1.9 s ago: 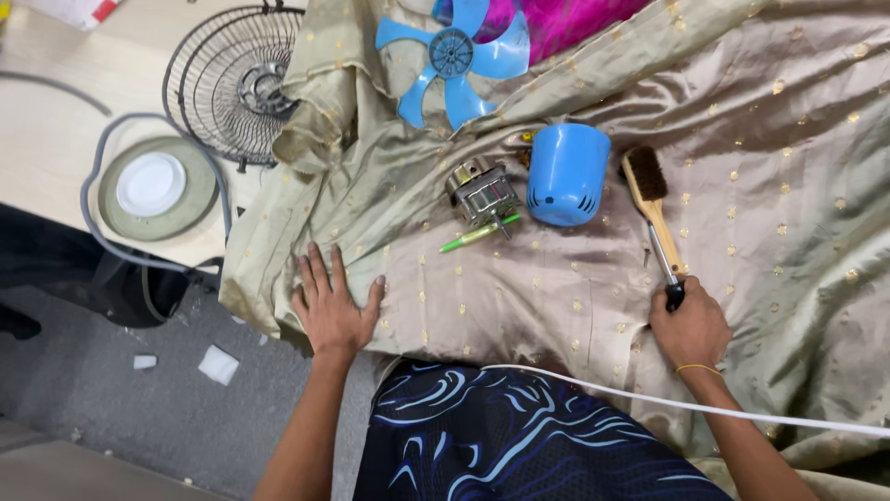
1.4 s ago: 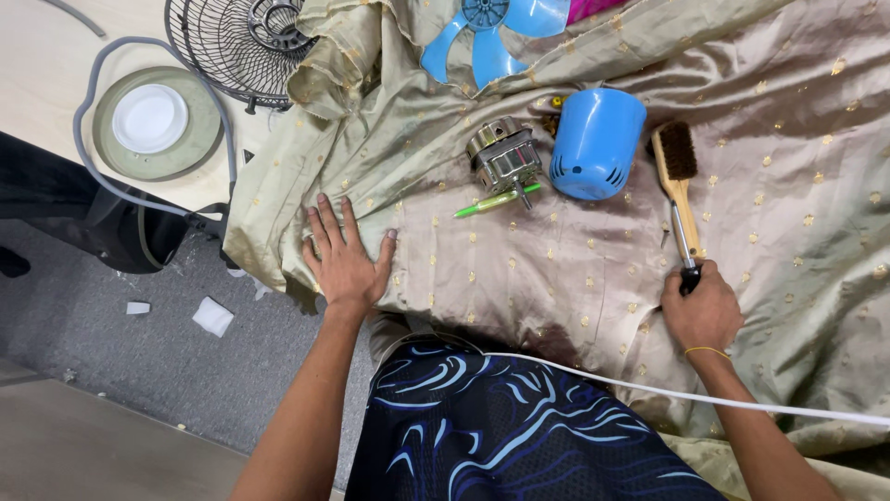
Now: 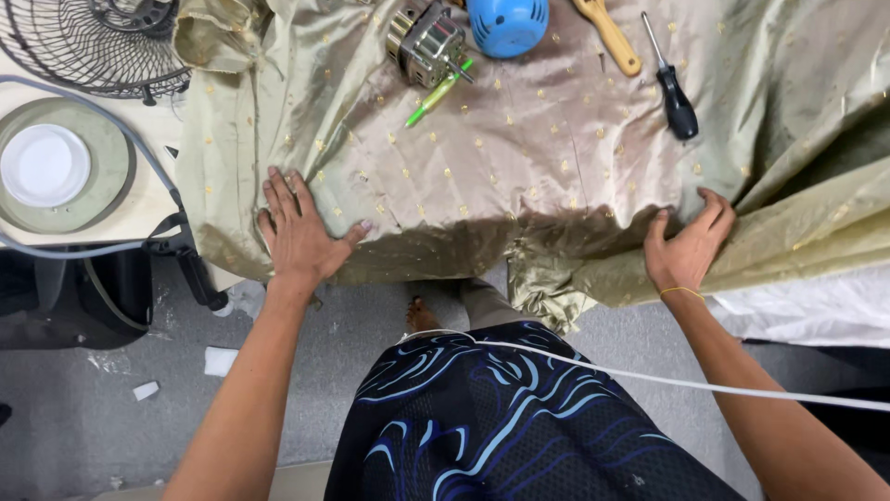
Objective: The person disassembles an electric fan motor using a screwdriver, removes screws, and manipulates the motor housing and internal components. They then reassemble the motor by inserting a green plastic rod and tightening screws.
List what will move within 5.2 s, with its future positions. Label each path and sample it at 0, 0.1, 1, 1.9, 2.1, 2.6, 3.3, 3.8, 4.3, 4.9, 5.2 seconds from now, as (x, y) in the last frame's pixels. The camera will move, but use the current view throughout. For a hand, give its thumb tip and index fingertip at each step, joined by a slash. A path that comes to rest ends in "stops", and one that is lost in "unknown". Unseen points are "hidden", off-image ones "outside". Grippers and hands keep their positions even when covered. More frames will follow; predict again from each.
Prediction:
black-handled screwdriver: (669, 81) (669, 81) (669, 81) (728, 5) outside outside outside outside outside (509, 7) outside
left hand: (369, 225)/(287, 169) (362, 224)/(288, 172) (349, 266)/(306, 198) (423, 140)/(413, 112) (423, 169)/(421, 142) (381, 180)/(370, 165) (393, 59)/(389, 40) (420, 65)/(397, 32) (447, 59)/(405, 17) (450, 75)/(392, 15) (450, 77)/(391, 12)
right hand: (663, 215)/(703, 194) (649, 244)/(683, 222) (715, 248)/(709, 242) (661, 102)/(683, 61) (659, 98)/(682, 55) (663, 90)/(666, 66) (525, 112)/(520, 90) (526, 142)/(525, 114) (521, 160)/(512, 119) (523, 161)/(517, 125) (533, 139)/(527, 101)

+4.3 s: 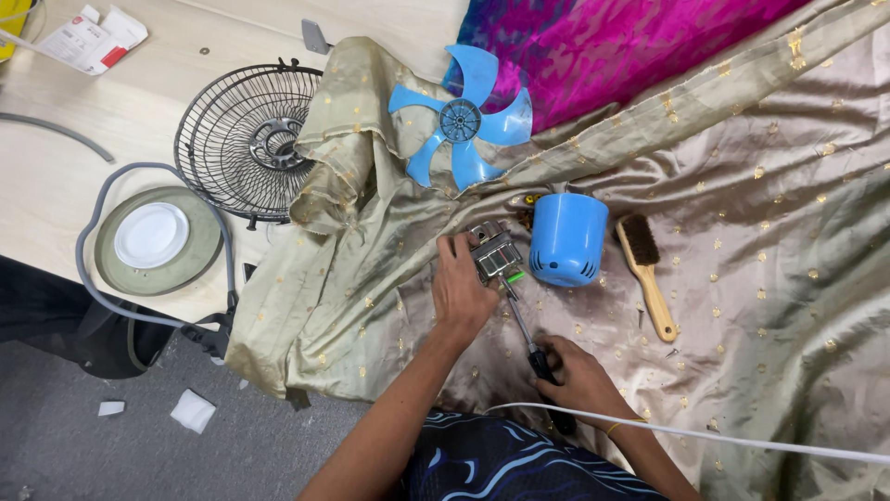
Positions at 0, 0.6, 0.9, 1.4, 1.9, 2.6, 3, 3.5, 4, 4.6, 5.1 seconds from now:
metal fan motor: (494, 252) (491, 254) (486, 254) (491, 260) (468, 243) (447, 274) (469, 301) (425, 284) (400, 276) (423, 316) (432, 336)
black-handled screwdriver: (534, 352) (537, 355) (543, 339) (651, 317) (584, 295) (586, 284) (591, 333) (511, 311) (478, 307) (501, 336) (546, 301)
left hand: (497, 283)/(473, 242) (496, 293)/(464, 231) (495, 293)/(464, 230) (494, 296)/(464, 230) (455, 250)/(455, 237) (435, 264)/(459, 263) (460, 274)/(423, 294) (385, 277)/(402, 295) (360, 276)/(403, 273) (410, 320)/(420, 319) (427, 342)/(430, 346)
right hand: (536, 385)/(541, 340) (538, 386)/(544, 346) (554, 370)/(559, 331) (632, 323)/(639, 309) (592, 296)/(607, 255) (581, 327)/(582, 292) (566, 368)/(582, 339) (505, 348)/(510, 321) (483, 334)/(473, 320) (511, 372)/(497, 345) (538, 348)/(537, 320)

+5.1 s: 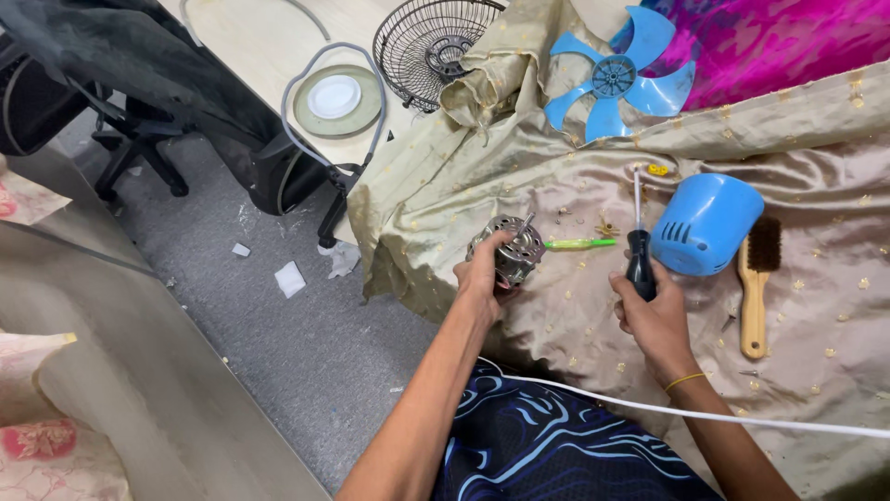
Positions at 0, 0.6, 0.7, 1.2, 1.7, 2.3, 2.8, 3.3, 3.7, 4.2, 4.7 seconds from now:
metal fan motor: (510, 250) (512, 254) (508, 250) (502, 248) (499, 251) (489, 245) (519, 236) (536, 262) (550, 260) (587, 232) (607, 253)
black-handled screwdriver: (638, 239) (590, 265) (597, 259) (571, 262) (645, 200) (575, 214) (630, 273) (608, 324) stops
left hand: (511, 233)/(507, 249) (529, 242)/(463, 254) (529, 234)/(462, 249) (522, 223)/(463, 239) (499, 226)/(457, 247) (475, 221)/(451, 243) (485, 220)/(486, 232) (507, 244)/(523, 244) (529, 245)/(530, 245) (589, 231)/(569, 203) (522, 193)/(527, 203)
right hand: (609, 284)/(618, 265) (574, 306)/(594, 287) (583, 304)/(601, 286) (575, 301)/(574, 297) (637, 213)/(636, 208) (599, 186)/(586, 210) (626, 282)/(636, 277) (565, 275)/(575, 263) (562, 270)/(563, 266) (628, 220)/(579, 232) (653, 240)/(583, 244)

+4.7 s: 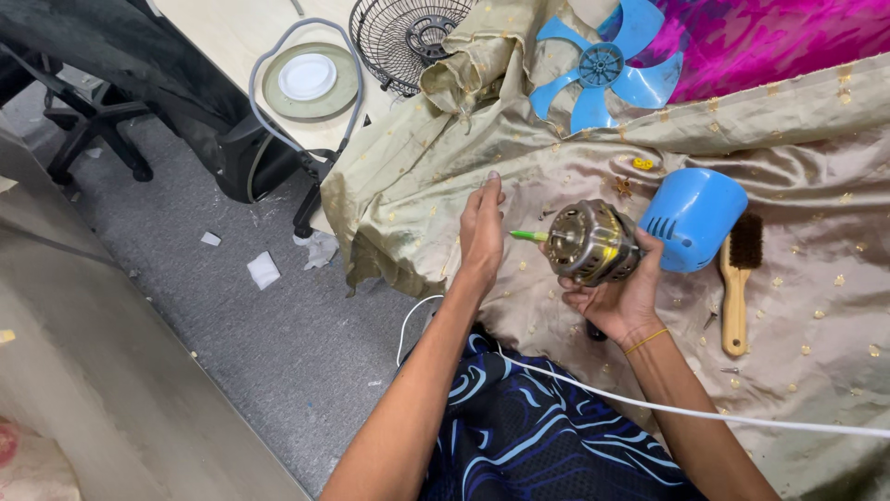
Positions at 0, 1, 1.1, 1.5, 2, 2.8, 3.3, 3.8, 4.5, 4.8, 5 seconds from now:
metal fan motor: (591, 242) (570, 233) (571, 233) (571, 244) (571, 241) (576, 248) (576, 252) (584, 255) (578, 239) stops
left hand: (503, 181)/(508, 190) (564, 209)/(528, 204) (580, 214)/(531, 201) (603, 234)/(529, 211) (592, 241)/(532, 208) (579, 231)/(560, 207) (580, 231)/(555, 213) (621, 248)/(552, 222) (607, 227)/(549, 203) (608, 220)/(543, 207) (603, 220)/(539, 205)
right hand: (638, 228)/(566, 233) (658, 218)/(570, 215) (649, 216)/(572, 214) (622, 219)/(577, 221) (608, 231)/(594, 219) (612, 243)/(580, 234) (610, 246)/(580, 243) (616, 244)/(575, 247) (606, 221)/(576, 223) (601, 217)/(573, 223) (599, 218)/(572, 223)

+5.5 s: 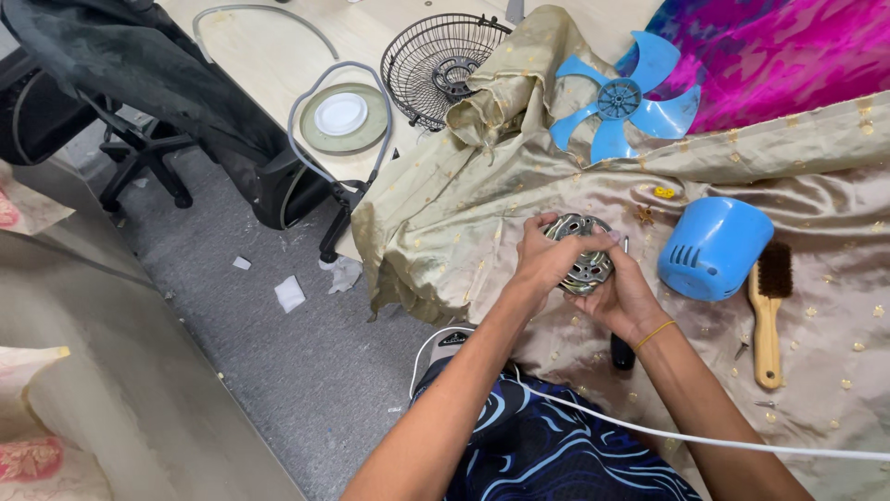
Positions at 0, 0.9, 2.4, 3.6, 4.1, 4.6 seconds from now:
metal fan motor: (580, 253) (572, 250) (578, 269) (583, 271) stops
left hand: (608, 240)/(546, 221) (612, 234)/(533, 213) (608, 257)/(539, 241) (617, 264)/(548, 242) (617, 262)/(550, 238) (633, 257)/(557, 238)
right hand: (604, 232)/(579, 240) (596, 228)/(563, 231) (601, 248)/(573, 255) (606, 247)/(576, 261) (610, 244)/(577, 255) (613, 240)/(582, 251)

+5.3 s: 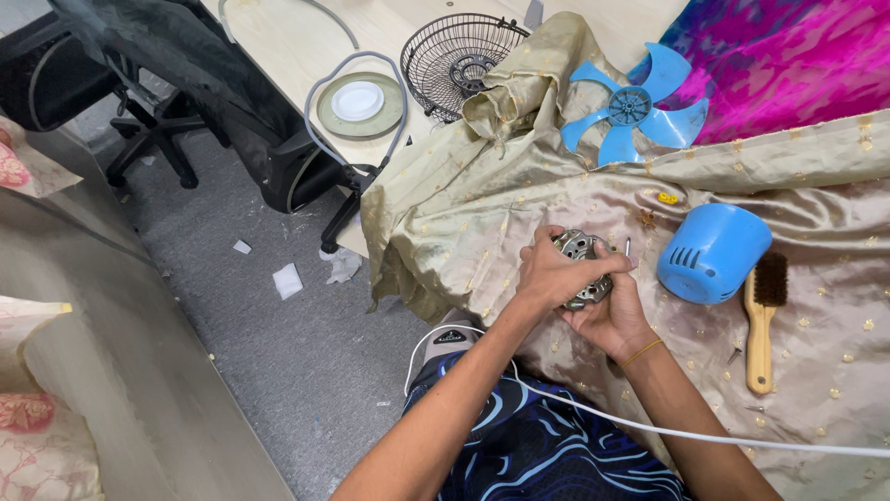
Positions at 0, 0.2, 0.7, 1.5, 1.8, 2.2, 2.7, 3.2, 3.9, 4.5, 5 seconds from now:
metal fan motor: (583, 267) (585, 267) (597, 264) (608, 255) (607, 258) (584, 267) (567, 266) (573, 264) (569, 267) (580, 274) (590, 276)
left hand: (626, 262)/(550, 236) (615, 252)/(549, 228) (619, 258)/(572, 230) (612, 262)/(589, 226) (611, 267)/(586, 226) (605, 256)/(545, 233) (582, 254)/(532, 239) (585, 252)/(538, 231) (581, 254)/(537, 238) (595, 262)/(546, 246) (609, 267)/(561, 243)
right hand: (603, 246)/(566, 251) (611, 251)/(575, 251) (633, 243)/(596, 245) (648, 232)/(607, 236) (644, 236)/(606, 237) (618, 245)/(587, 250) (589, 235)/(565, 248) (597, 232)/(572, 239) (593, 237)/(566, 249) (605, 246)/(574, 259) (620, 251)/(583, 257)

